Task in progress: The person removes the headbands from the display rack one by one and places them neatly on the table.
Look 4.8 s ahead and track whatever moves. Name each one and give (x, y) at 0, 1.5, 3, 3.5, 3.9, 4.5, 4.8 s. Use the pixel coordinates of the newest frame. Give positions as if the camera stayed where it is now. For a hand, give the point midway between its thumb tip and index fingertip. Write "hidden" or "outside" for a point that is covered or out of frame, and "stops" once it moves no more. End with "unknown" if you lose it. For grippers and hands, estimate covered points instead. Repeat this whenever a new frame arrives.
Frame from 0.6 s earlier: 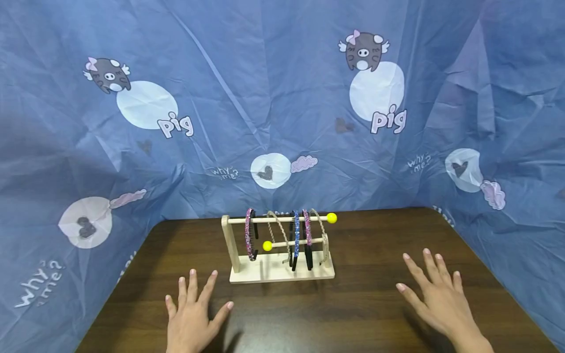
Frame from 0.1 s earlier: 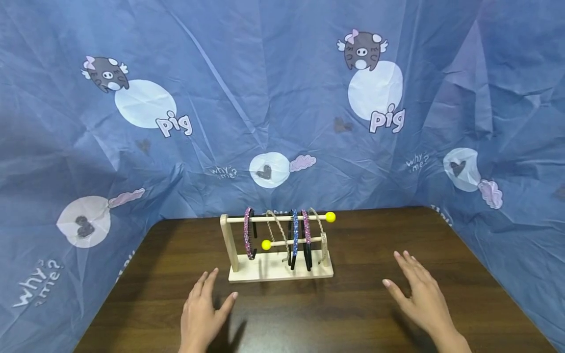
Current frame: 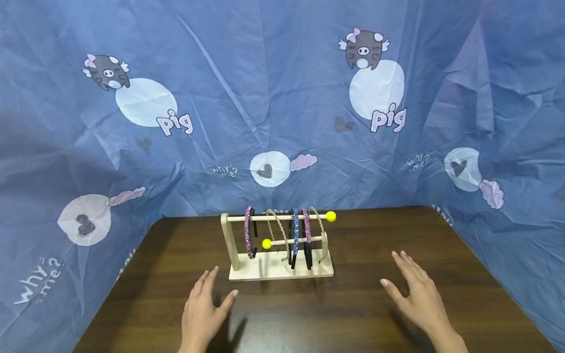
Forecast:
thin beige braided headband: (318, 217) (318, 217) (318, 217) (320, 217) (320, 217) (314, 210) (316, 202)
left hand: (227, 275) (232, 264) (238, 264) stops
right hand: (379, 262) (341, 245) (326, 243) (318, 244) (317, 244) (315, 239) (315, 235)

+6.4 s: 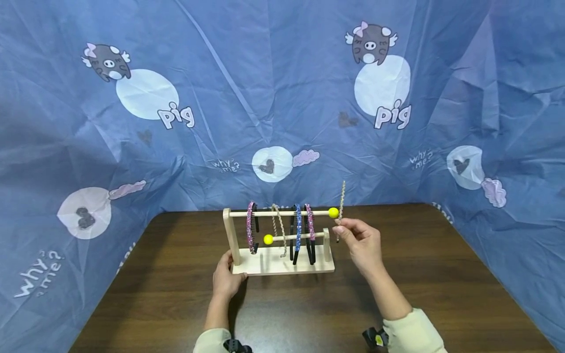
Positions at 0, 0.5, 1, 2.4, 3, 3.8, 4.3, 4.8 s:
thin beige braided headband: (343, 191) (353, 199) (354, 204) (345, 207) (343, 212) (337, 220) stops
right hand: (333, 223) (343, 226) (346, 231) (336, 234) (332, 235) (332, 238) (334, 227) (336, 226)

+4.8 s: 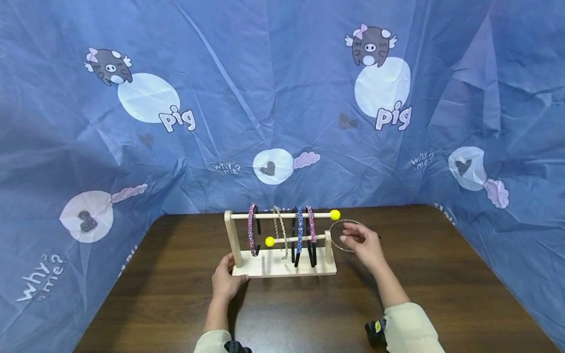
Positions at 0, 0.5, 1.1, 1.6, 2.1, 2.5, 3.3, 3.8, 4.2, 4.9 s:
pink glitter headband: (312, 224) (312, 224) (312, 224) (312, 224) (312, 224) (312, 223) (315, 212) (319, 207) (320, 206) (326, 200)
right hand: (337, 228) (337, 230) (331, 236) (320, 238) (309, 238) (309, 242) (312, 236) (316, 233) (317, 234) (322, 228)

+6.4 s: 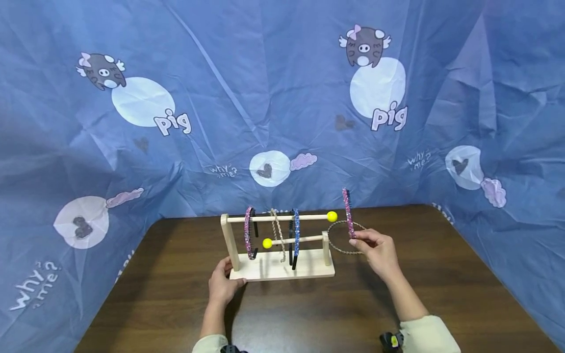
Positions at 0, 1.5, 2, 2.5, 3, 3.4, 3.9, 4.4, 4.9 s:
pink glitter headband: (349, 211) (384, 217) (386, 220) (383, 223) (382, 225) (379, 229) stops
right hand: (346, 235) (388, 241) (391, 240) (385, 241) (381, 243) (379, 247) (377, 241) (372, 240) (360, 242)

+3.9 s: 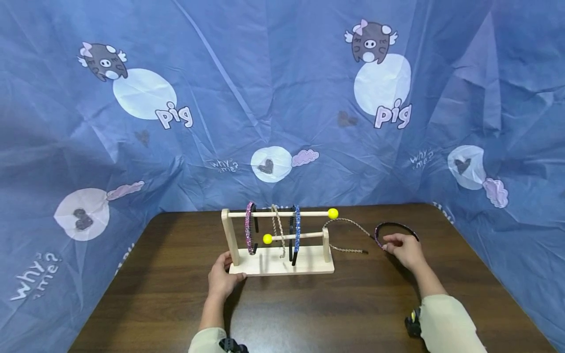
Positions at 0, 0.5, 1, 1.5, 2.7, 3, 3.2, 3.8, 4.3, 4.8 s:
blue glitter headband: (298, 223) (298, 223) (298, 223) (298, 223) (298, 223) (298, 223) (298, 223) (297, 222) (299, 216) (309, 210)
right hand: (377, 240) (372, 238) (360, 240) (343, 241) (308, 232) (302, 230) (298, 229) (293, 225) (295, 227) (305, 225)

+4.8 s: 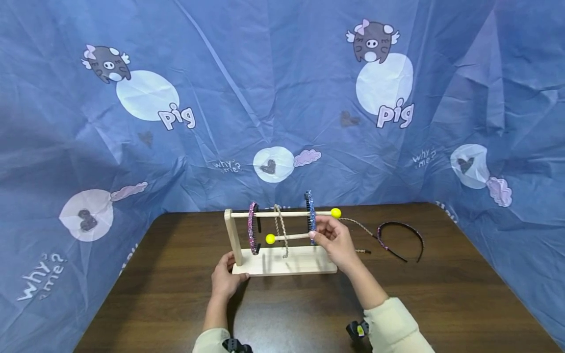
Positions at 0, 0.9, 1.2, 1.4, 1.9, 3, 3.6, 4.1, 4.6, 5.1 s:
blue glitter headband: (312, 210) (327, 203) (332, 199) (336, 196) (355, 196) (402, 211) (419, 215) (430, 218) (438, 224) (435, 230)
right hand: (308, 225) (322, 218) (325, 214) (330, 213) (348, 213) (391, 224) (406, 227) (417, 231) (425, 234) (425, 239)

